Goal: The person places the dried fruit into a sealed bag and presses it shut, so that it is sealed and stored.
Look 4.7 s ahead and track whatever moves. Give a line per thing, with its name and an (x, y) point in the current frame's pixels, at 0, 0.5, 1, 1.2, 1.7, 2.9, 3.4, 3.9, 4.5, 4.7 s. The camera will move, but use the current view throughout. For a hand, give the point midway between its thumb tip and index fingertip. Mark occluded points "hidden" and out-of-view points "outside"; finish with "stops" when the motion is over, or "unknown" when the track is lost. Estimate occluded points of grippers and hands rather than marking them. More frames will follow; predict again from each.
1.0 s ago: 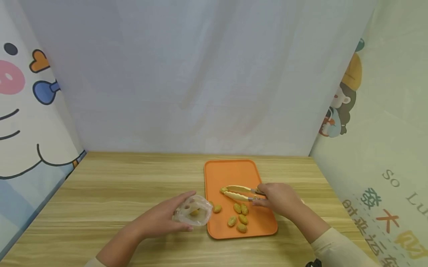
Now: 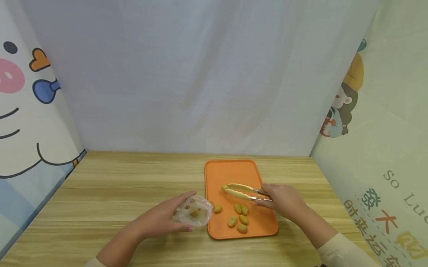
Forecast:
yellow-tipped metal tongs: (254, 194) (258, 196) (259, 194) (259, 195) (258, 196) (243, 208) (248, 208) (256, 199) (259, 198) (257, 201)
yellow dried fruit: (225, 188) (227, 187) (226, 184) (225, 185) (221, 187) (201, 202) hidden hidden hidden hidden
right hand: (257, 198) (260, 200) (262, 200) (262, 200) (260, 202) (245, 210) (248, 209) (254, 202) (259, 202) (257, 205)

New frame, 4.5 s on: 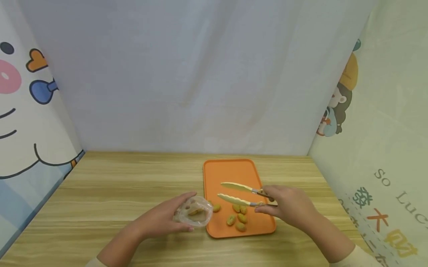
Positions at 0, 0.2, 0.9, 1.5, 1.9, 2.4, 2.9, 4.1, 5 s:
yellow-tipped metal tongs: (254, 197) (252, 200) (248, 206) (246, 208) (245, 209) (244, 207) (242, 207) (245, 202) (245, 198)
yellow dried fruit: (216, 208) (216, 208) (216, 208) (216, 208) (216, 208) (214, 206) (212, 205) (212, 198) (208, 191)
right hand: (253, 201) (252, 204) (248, 209) (248, 211) (247, 212) (244, 211) (242, 210) (244, 205) (245, 201)

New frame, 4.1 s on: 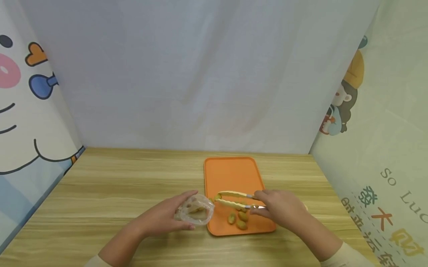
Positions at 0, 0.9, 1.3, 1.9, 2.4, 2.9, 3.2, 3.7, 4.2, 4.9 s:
yellow-tipped metal tongs: (249, 201) (249, 197) (246, 200) (242, 206) (241, 208) (240, 209) (241, 207) (245, 198) (250, 192) (254, 185)
yellow dried fruit: (217, 197) (213, 189) (207, 192) (202, 200) (201, 203) (196, 215) stops
right hand: (248, 204) (250, 200) (247, 202) (243, 207) (241, 208) (241, 209) (242, 207) (244, 201) (249, 197) (255, 191)

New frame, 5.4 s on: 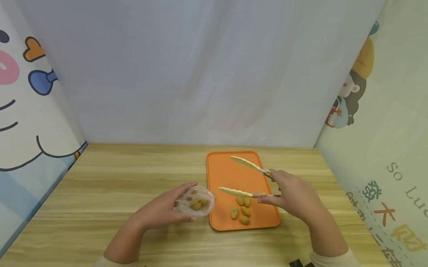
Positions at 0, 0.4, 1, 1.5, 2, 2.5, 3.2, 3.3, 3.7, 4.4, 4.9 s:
yellow-tipped metal tongs: (258, 183) (255, 188) (246, 194) (244, 196) (242, 195) (239, 195) (239, 195) (239, 195) (240, 195) (243, 188) (245, 185)
yellow dried fruit: hidden hidden (213, 198) (213, 198) (213, 198) (211, 196) (212, 197) (211, 197) (212, 196) (213, 187) (212, 183)
right hand: (257, 185) (252, 188) (246, 192) (244, 194) (242, 194) (239, 193) (239, 194) (239, 194) (240, 193) (244, 188) (245, 185)

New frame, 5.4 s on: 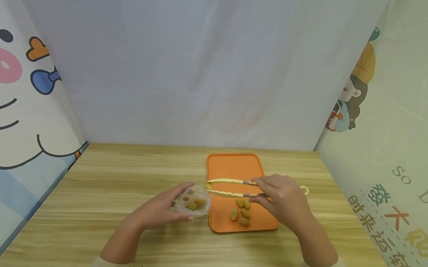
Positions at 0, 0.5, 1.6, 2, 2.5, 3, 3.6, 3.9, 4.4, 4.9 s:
yellow-tipped metal tongs: (246, 189) (239, 195) (241, 195) (251, 188) (258, 185) (267, 188) (272, 191) (275, 194) (282, 198) (281, 199)
yellow dried fruit: (209, 186) (201, 196) hidden hidden hidden hidden hidden hidden hidden hidden
right hand: (246, 188) (240, 194) (242, 194) (251, 188) (257, 186) (266, 188) (270, 192) (272, 194) (280, 197) (278, 196)

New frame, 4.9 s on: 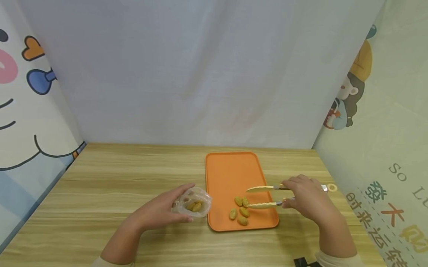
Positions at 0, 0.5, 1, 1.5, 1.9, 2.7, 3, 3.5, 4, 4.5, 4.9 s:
yellow-tipped metal tongs: (278, 195) (277, 196) (275, 196) (275, 196) (274, 194) (271, 190) (268, 190) (263, 189) (254, 194) (244, 199) (239, 200)
yellow dried fruit: (245, 202) (245, 202) (245, 201) (245, 201) (243, 197) (239, 189) (235, 188) (227, 186) (216, 191) (205, 196) (201, 199)
right hand: (275, 192) (273, 192) (272, 192) (272, 193) (272, 191) (270, 190) (268, 189) (262, 191) (252, 195) (242, 198) (238, 200)

